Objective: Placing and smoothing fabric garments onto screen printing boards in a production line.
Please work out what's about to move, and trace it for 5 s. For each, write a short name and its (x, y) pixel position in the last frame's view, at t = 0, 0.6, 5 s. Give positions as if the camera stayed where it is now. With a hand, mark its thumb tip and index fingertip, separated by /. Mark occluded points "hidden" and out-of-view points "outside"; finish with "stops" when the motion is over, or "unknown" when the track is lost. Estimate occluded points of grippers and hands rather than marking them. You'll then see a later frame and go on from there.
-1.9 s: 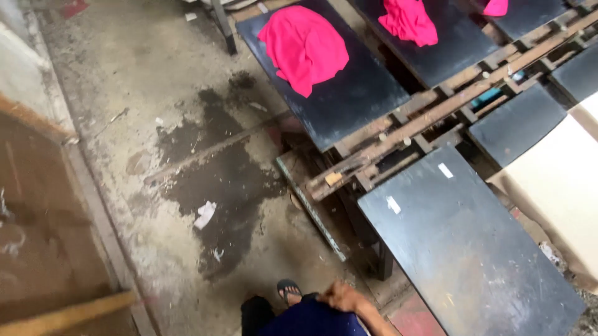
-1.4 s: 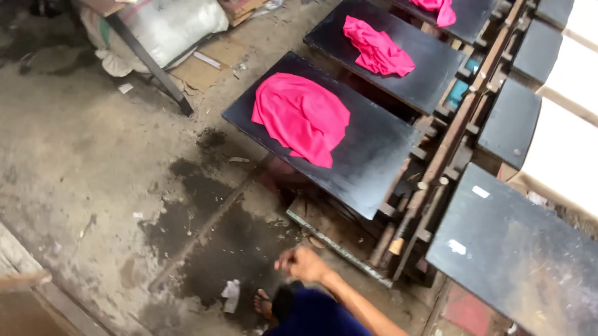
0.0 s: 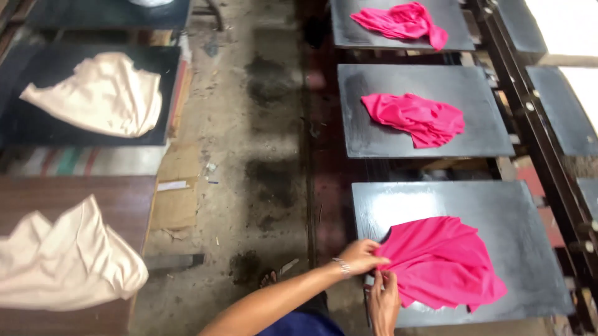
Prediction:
pink fabric garment: (439, 263) (451, 272) (458, 305)
left hand: (391, 262)/(383, 248) (422, 283)/(423, 288) (403, 199)/(413, 193)
right hand: (378, 274)/(376, 276) (422, 300)/(390, 277) unknown

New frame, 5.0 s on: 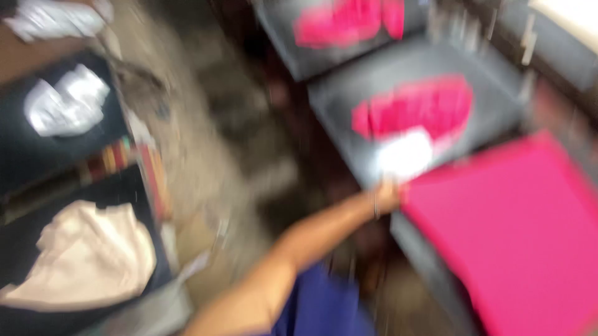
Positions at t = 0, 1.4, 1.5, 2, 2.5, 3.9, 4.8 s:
pink fabric garment: (514, 238) (447, 214) (447, 214) (447, 217) (470, 205) (449, 205) (439, 203)
pink fabric garment: (416, 110) (416, 110) (416, 110) (416, 110) (416, 110) (416, 110) (344, 87)
left hand: (402, 187)/(405, 174) (360, 194)/(363, 183) (388, 171)/(382, 164) (426, 120)/(422, 121) (436, 110)/(441, 109) (306, 209)/(315, 202) (330, 113)/(326, 116)

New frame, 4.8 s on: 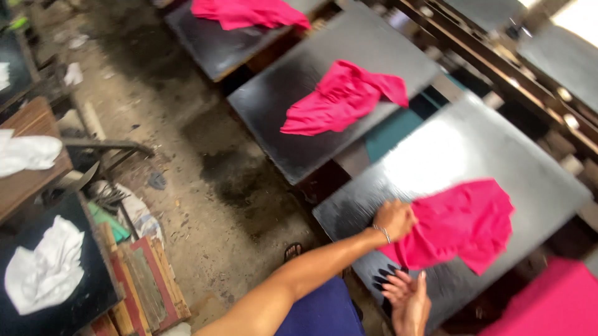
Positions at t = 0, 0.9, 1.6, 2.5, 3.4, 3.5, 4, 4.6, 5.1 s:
pink fabric garment: (453, 226) (391, 290) outside (452, 193) (402, 229) (405, 227) (424, 217) (450, 200) (441, 202)
left hand: (415, 217)/(409, 216) (333, 204)/(358, 208) unknown
right hand: (424, 273)/(396, 272) outside outside (471, 318)/(469, 322) outside outside (523, 257)/(514, 252) (574, 251)/(567, 258) (516, 224)/(545, 228)

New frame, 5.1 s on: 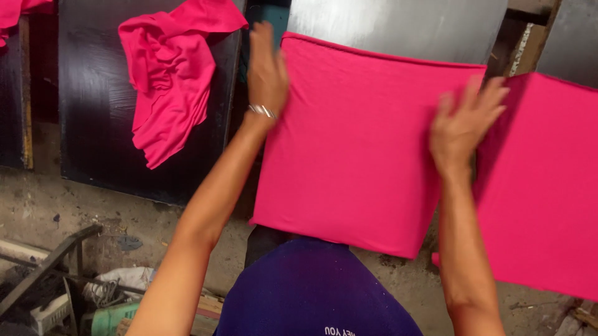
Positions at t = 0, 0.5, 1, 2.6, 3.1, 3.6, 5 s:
pink fabric garment: (360, 145) (345, 158) (331, 158) stops
pink fabric garment: (170, 75) (170, 75) (170, 75) (100, 245) (244, 98) outside (205, 91)
left hand: (283, 62)/(272, 33) (254, 255)/(263, 240) (85, 196)/(79, 188) outside outside outside (46, 175)/(39, 152)
right hand: (446, 96)/(477, 78) (249, 182)/(267, 152) (223, 173)/(244, 156) unknown

